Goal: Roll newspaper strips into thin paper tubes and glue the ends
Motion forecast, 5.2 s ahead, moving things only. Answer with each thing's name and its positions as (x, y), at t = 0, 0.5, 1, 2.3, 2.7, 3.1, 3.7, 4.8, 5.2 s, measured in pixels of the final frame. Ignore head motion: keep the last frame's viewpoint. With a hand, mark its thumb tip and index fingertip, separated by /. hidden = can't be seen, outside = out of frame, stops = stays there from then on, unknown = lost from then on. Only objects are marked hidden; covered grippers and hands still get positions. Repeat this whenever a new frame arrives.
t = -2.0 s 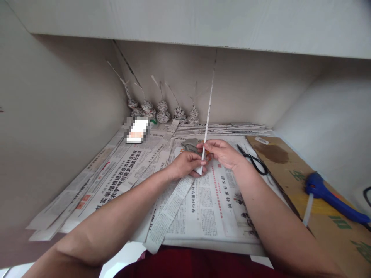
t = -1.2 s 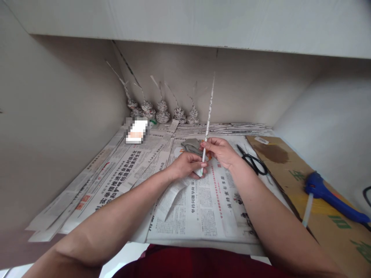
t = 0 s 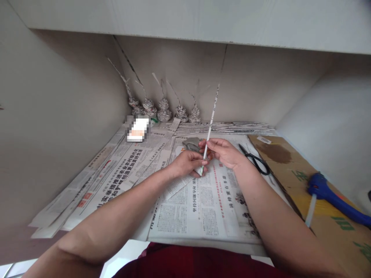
rolled newspaper tube: (213, 114) (214, 116) (218, 114) (223, 111) (225, 113) (225, 116) (249, 117) (228, 145) (226, 150)
left hand: (211, 163)/(208, 168) (211, 163)/(208, 168) (210, 162)/(208, 166) (208, 165)/(207, 167) (207, 166)/(207, 167) (206, 168)/(207, 168) (193, 154)/(196, 153) (158, 127)/(159, 129) (154, 125)/(155, 127)
right hand: (206, 143)/(202, 145) (205, 143)/(205, 147) (208, 140)/(204, 144) (208, 142)/(206, 145) (207, 143)/(207, 146) (208, 142)/(208, 146) (209, 138)/(210, 141) (202, 138)/(197, 137) (197, 141)/(189, 141)

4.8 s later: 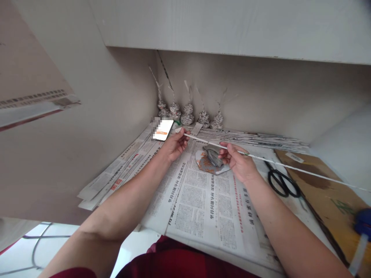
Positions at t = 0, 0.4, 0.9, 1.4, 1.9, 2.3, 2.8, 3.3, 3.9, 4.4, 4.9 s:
rolled newspaper tube: (255, 157) (253, 162) (244, 166) (238, 166) (219, 203) (223, 191) (218, 206) (218, 204) (225, 195) (217, 208) (219, 199)
left hand: (184, 129)/(184, 131) (181, 127)/(181, 129) (174, 126)/(176, 128) (162, 125)/(164, 128) (161, 123)/(161, 127) (159, 125)/(160, 128) (163, 125)/(163, 128) (163, 125)/(163, 129) (164, 124)/(165, 129) (166, 123)/(165, 128) (169, 128)/(168, 134)
right hand: (227, 145)/(221, 144) (222, 147)/(213, 146) (223, 145)/(201, 154) (235, 177)/(240, 158) (232, 213)/(242, 238) (233, 206)/(236, 214) (226, 217)/(219, 229) (231, 215)/(235, 236) (233, 208)/(237, 215) (229, 215)/(232, 238) (223, 199)/(226, 217)

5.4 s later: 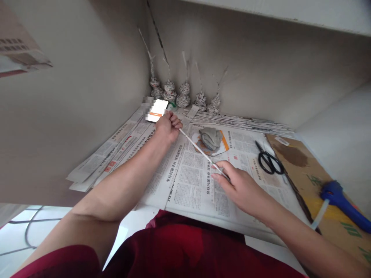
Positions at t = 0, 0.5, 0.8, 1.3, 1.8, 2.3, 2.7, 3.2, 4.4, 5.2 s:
rolled newspaper tube: (220, 171) (217, 177) (219, 172) (218, 182) (221, 181) (218, 183) (218, 181) (220, 183) (222, 178) (221, 182)
left hand: (168, 109)/(170, 115) (175, 112)/(172, 114) (175, 113)/(175, 116) (182, 114)/(179, 116) (182, 114)/(181, 118) (180, 115)/(180, 118) (182, 115)/(181, 117) (185, 116)/(184, 119) (189, 120)/(190, 124) (199, 125)/(203, 129)
right hand: (214, 175)/(215, 174) (216, 172)/(221, 186) (209, 170)/(209, 171) (212, 168)/(219, 183) (207, 156)/(205, 168) (209, 164)/(204, 176) (205, 156)/(206, 170) (200, 155)/(201, 162) (206, 153)/(208, 163) (206, 151)/(203, 160)

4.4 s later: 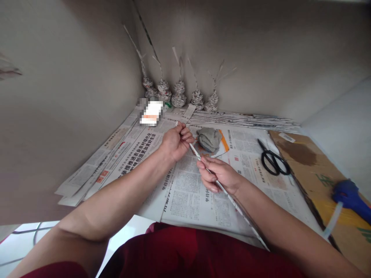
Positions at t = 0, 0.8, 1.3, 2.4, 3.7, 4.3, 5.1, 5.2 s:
rolled newspaper tube: (220, 185) (219, 189) (227, 184) (224, 187) (227, 188) (222, 187) (228, 186) (228, 186)
left hand: (182, 122)/(183, 126) (194, 127)/(198, 131) (194, 126)/(200, 128) (191, 124)/(195, 126) (194, 128)/(200, 129) (194, 129)/(200, 130) (198, 133)/(204, 132) (198, 133)/(204, 132)
right hand: (202, 157)/(204, 169) (202, 156)/(199, 164) (208, 151)/(209, 163) (205, 152)/(203, 163) (204, 157)/(208, 163) (203, 156)/(203, 165) (205, 154)/(209, 162) (208, 152)/(210, 164)

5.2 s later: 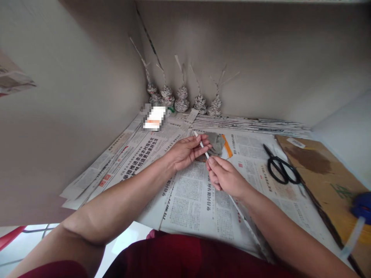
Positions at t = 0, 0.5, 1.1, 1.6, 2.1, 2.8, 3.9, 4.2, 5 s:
rolled newspaper tube: (230, 195) (230, 192) (229, 191) (228, 193) (228, 194) (232, 205) (228, 196) (229, 196) (226, 193)
left hand: (200, 138)/(206, 137) (194, 133)/(200, 131) (193, 132)/(198, 129) (200, 137)/(206, 135) (202, 139)/(211, 136) (218, 156)/(224, 149) (200, 140)/(203, 141) (199, 141)/(203, 140) (187, 129)/(191, 129)
right hand: (210, 158)/(211, 170) (205, 165)/(213, 173) (213, 154)/(205, 166) (212, 154)/(208, 166) (217, 149)/(210, 155) (216, 154)/(217, 156) (209, 155)/(207, 168) (207, 158)/(208, 169) (204, 164)/(206, 172)

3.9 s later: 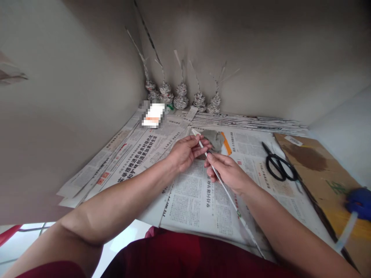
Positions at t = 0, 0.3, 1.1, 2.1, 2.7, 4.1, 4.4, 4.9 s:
left hand: (200, 137)/(203, 138) (199, 138)/(203, 138) (186, 127)/(190, 126) (195, 136)/(199, 137) (187, 128)/(190, 129) (184, 124)/(188, 122) (198, 135)/(203, 136) (200, 138)/(206, 138)
right hand: (208, 153)/(207, 166) (207, 155)/(207, 166) (203, 161)/(205, 169) (207, 161)/(208, 166) (206, 164)/(208, 168) (207, 157)/(209, 174) (206, 156)/(203, 166) (208, 154)/(206, 164)

